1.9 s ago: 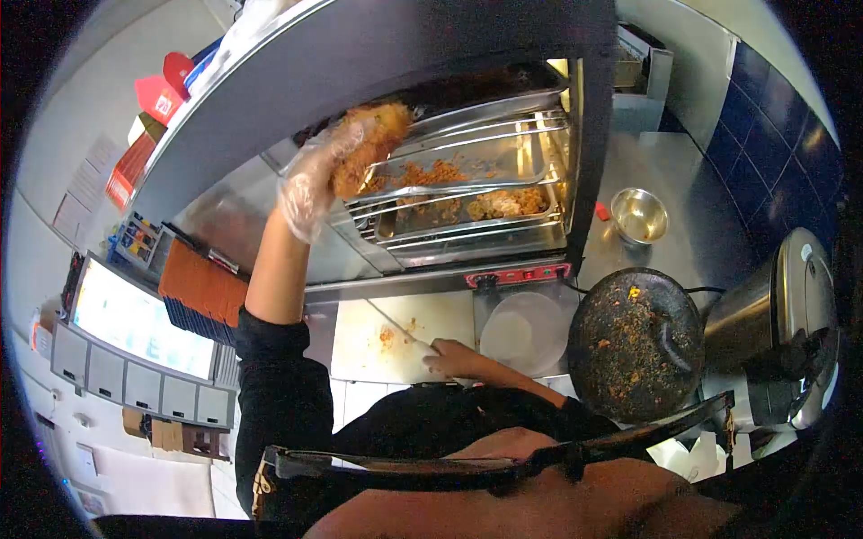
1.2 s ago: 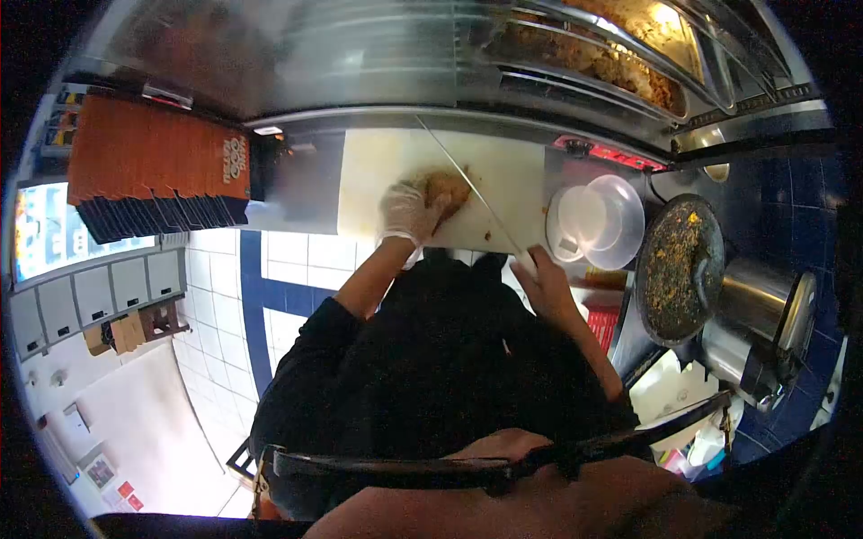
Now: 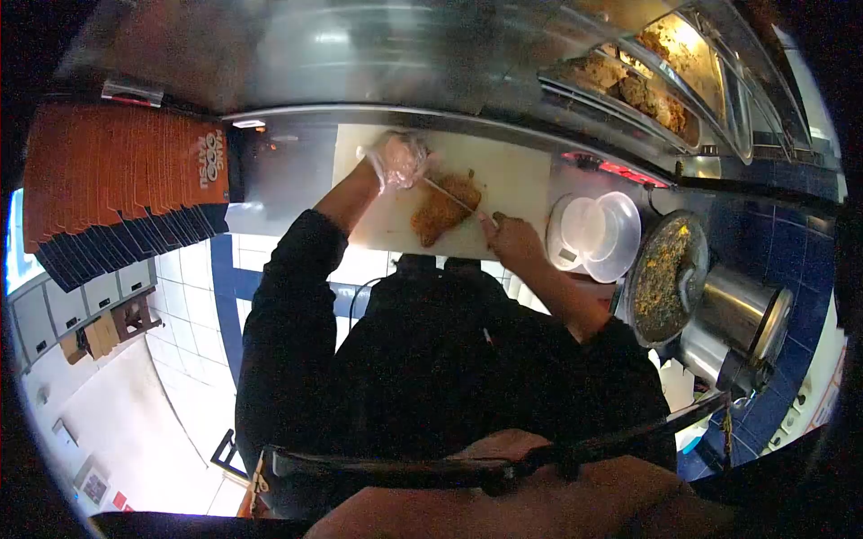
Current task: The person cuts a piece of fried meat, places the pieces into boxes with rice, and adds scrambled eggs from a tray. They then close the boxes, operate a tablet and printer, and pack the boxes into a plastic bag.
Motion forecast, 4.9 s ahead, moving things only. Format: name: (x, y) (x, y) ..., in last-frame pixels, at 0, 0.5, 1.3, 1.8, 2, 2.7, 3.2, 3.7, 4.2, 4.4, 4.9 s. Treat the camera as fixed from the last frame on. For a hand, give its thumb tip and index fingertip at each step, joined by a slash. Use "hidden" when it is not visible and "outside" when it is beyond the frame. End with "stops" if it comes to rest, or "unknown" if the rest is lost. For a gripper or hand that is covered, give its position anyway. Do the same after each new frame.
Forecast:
large kitchen knife with white handle: (458, 201) (465, 189) (427, 211) (420, 215) (493, 203) (611, 360) (624, 449) (612, 457) (631, 452) (649, 450) (738, 335)
brown breaded fried cutlet: (444, 209) (444, 209) (444, 209) (444, 209) (448, 199) (453, 197) (629, 394) (612, 397) (614, 389) (614, 389) hidden
left hand: (425, 151)/(411, 153) (428, 152)/(413, 154) (395, 169)/(387, 167) (381, 183)/(377, 172) (405, 248)/(420, 209) (477, 216)/(482, 200) (626, 403)/(636, 408) (615, 401)/(617, 411) (629, 403)/(632, 399) (677, 393)/(692, 388) unknown
right hand: (480, 217)/(496, 224) (488, 203)/(507, 212) (449, 236)/(464, 236) (451, 241)/(456, 228) (536, 253)/(529, 262) (597, 409)/(571, 417) (598, 479)/(580, 480) (586, 485)/(572, 483) (602, 480)/(588, 478) (617, 471)/(602, 463) (704, 362)/(682, 348)

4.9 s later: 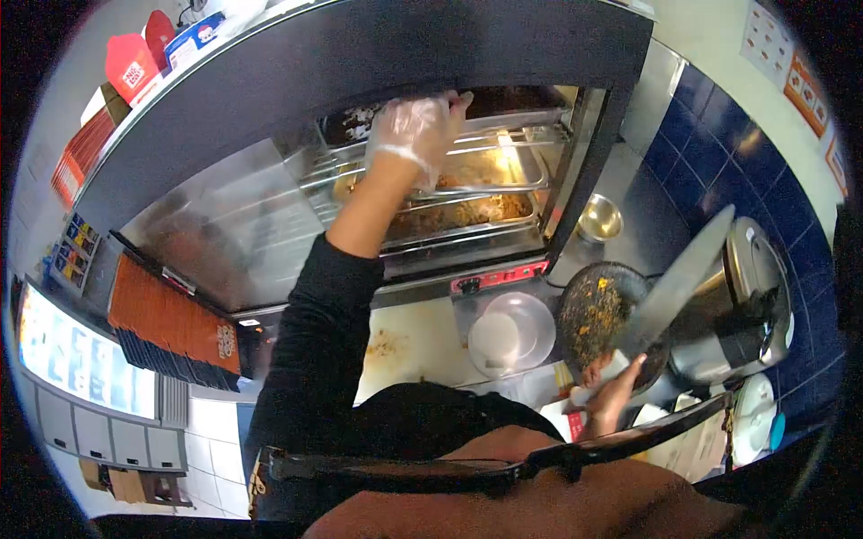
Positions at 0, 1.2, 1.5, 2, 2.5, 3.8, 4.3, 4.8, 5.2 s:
large kitchen knife with white handle: (661, 303) (539, 239) (401, 336) (374, 355) (370, 345) (374, 367) (379, 376) (404, 326) (502, 345)
long golden breaded cutlet: hidden (421, 267) (381, 359) (369, 355) (369, 355) (369, 355) (369, 355) (366, 344) (371, 358)
left hand: (463, 122)/(453, 94) (401, 290)/(421, 277) (369, 366)/(383, 356) (347, 344)/(342, 347) (345, 334)/(339, 339) (342, 355)/(343, 357) (336, 367)/(342, 363) (365, 374)/(386, 337) (383, 374)/(383, 349)
right hand: (646, 356)/(608, 364) (566, 286)/(547, 306) (444, 348)/(456, 363) (385, 353)/(414, 363) (382, 345)/(408, 356) (384, 365)/(409, 370) (386, 371)/(414, 376) (440, 334)/(455, 353) (532, 385)/(529, 415)

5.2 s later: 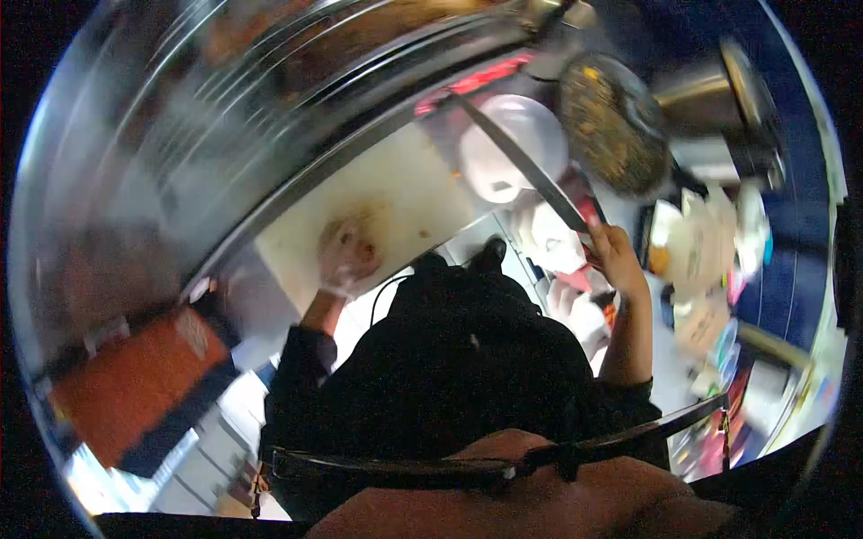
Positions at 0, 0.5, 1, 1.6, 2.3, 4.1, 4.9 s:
large kitchen knife with white handle: (533, 172) (705, 273) (722, 344) (719, 348) (753, 198) (417, 191) (356, 252)
long golden breaded cutlet: (353, 243) (564, 181) (724, 261) (732, 279) hidden hidden hidden
left hand: (377, 254)/(363, 225) (563, 149)/(578, 152) (722, 272)/(718, 265) (733, 271)/(735, 267) unknown
right hand: (591, 219)/(593, 255) (704, 331)/(682, 348) (712, 379)/(699, 379) (709, 379)/(695, 377) (726, 244)/(700, 226) (513, 191)/(515, 206) (382, 246)/(416, 241)

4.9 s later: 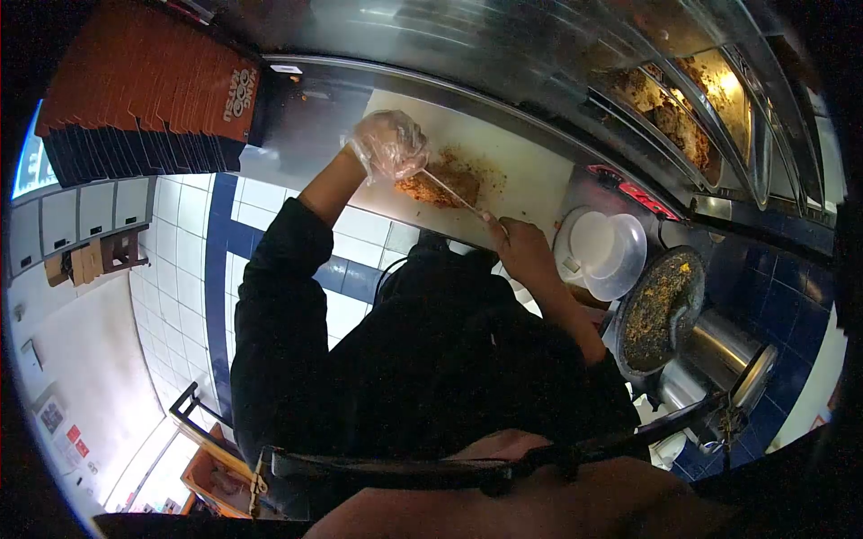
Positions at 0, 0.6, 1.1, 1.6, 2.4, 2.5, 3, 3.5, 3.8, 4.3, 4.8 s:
large kitchen knife with white handle: (456, 195) (461, 173) (458, 179) (484, 166) (469, 162) (463, 166) (450, 167) (432, 203) (425, 221) (393, 185) (543, 188)
tapered breaded fried cutlet: (441, 186) (448, 187) (454, 188) (454, 188) (454, 188) (454, 188) (454, 188) (454, 188) (454, 188) (454, 188) (466, 183)
left hand: (415, 152)/(410, 143) (432, 204)/(425, 189) (429, 155)/(422, 149) (444, 145)/(442, 145) (423, 136)/(430, 145) (420, 137)/(430, 145) (416, 139)/(412, 148) (396, 161)/(396, 160) (394, 206)/(396, 199) (418, 228)/(419, 218) (455, 231)/(497, 203)
right hand: (488, 217)/(502, 238) (495, 229)/(497, 243) (482, 210)/(492, 234) (502, 202)/(519, 217) (505, 199)/(523, 213) (499, 207)/(516, 218) (479, 198)/(497, 213) (462, 216)/(482, 229) (462, 231)/(483, 246) (437, 213)/(460, 234) (565, 252)/(552, 274)

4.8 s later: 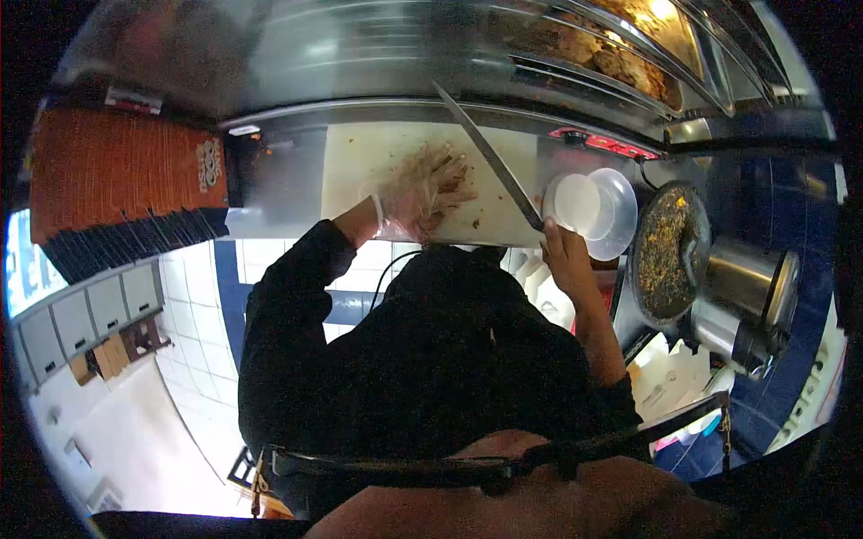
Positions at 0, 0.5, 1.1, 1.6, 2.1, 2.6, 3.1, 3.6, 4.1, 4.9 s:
large kitchen knife with white handle: (499, 167) (590, 239) hidden hidden hidden hidden hidden (652, 438) (511, 265) (443, 190)
tapered breaded fried cutlet: (436, 186) (438, 198) (574, 219) (634, 452) (617, 429) stops
left hand: (439, 234)/(470, 196) (450, 207)/(454, 195) (577, 205)/(596, 203) (639, 458)/(642, 455) (618, 443)/(624, 440) (612, 440)/(618, 435) (615, 444)/(626, 438) (634, 460)/(632, 437) (304, 289)/(345, 243) (392, 205)/(390, 192)
right hand: (547, 223)/(544, 248) (590, 289)/(569, 308) (503, 244)/(512, 235) (565, 429)/(569, 425) (589, 446)/(598, 447) (601, 443)/(603, 446) (603, 438)/(616, 441) (635, 445)/(639, 445) (520, 261)/(536, 230) (477, 218)/(485, 191)

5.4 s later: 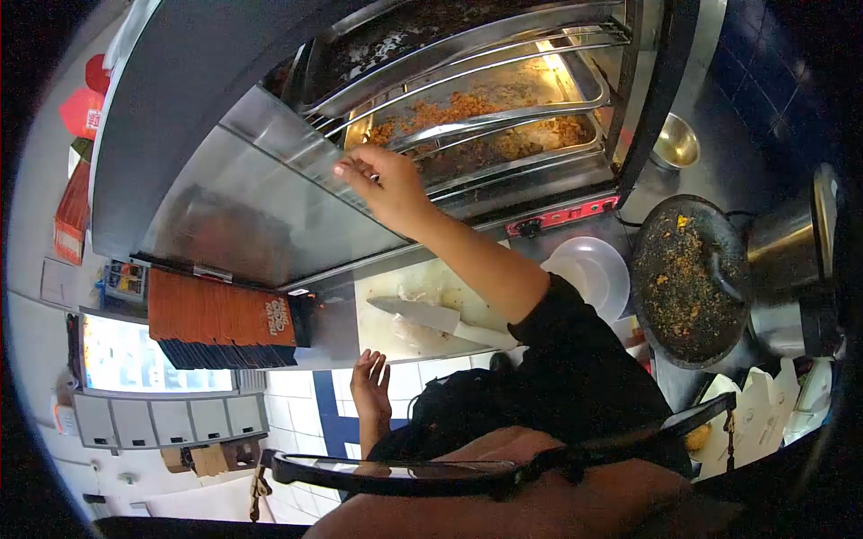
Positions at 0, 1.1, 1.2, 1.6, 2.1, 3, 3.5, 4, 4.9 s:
brown breaded fried cutlet: (697, 437) (697, 437) (697, 437) (697, 437) (693, 450) outside outside stops
long golden breaded cutlet: (742, 433) (742, 433) (742, 433) (742, 433) (742, 433) (742, 433) (742, 433) (742, 433) (709, 518)
tapered breaded fried cutlet: (700, 488) (700, 488) (700, 488) (700, 488) (698, 492) outside hidden hidden hidden
paper takeout box with rice: (707, 415) (707, 415) (707, 415) (707, 415) (702, 429) outside outside stops
paper takeout box with rice: (751, 420) (751, 420) (751, 420) (751, 420) (751, 420) (751, 420) (751, 420) (751, 420) (711, 512)
paper takeout box with rice: (717, 499) (717, 499) (717, 499) (717, 499) (715, 476) outside hidden hidden hidden
sliding glass warmer door: (276, 202) (542, 146) (542, 146) (542, 146) hidden hidden hidden hidden hidden
left hand: (361, 361)/(367, 350) (353, 311)/(420, 276) (421, 402)/(471, 297) (673, 458)/(703, 430) (703, 403)/(694, 392) outside outside (697, 497)/(711, 486) (692, 534)/(699, 530)
right hand: (335, 175)/(341, 169) (443, 316)/(457, 272) (524, 313)/(548, 266) (685, 533)/(686, 509) (691, 502)/(683, 503) outside unknown

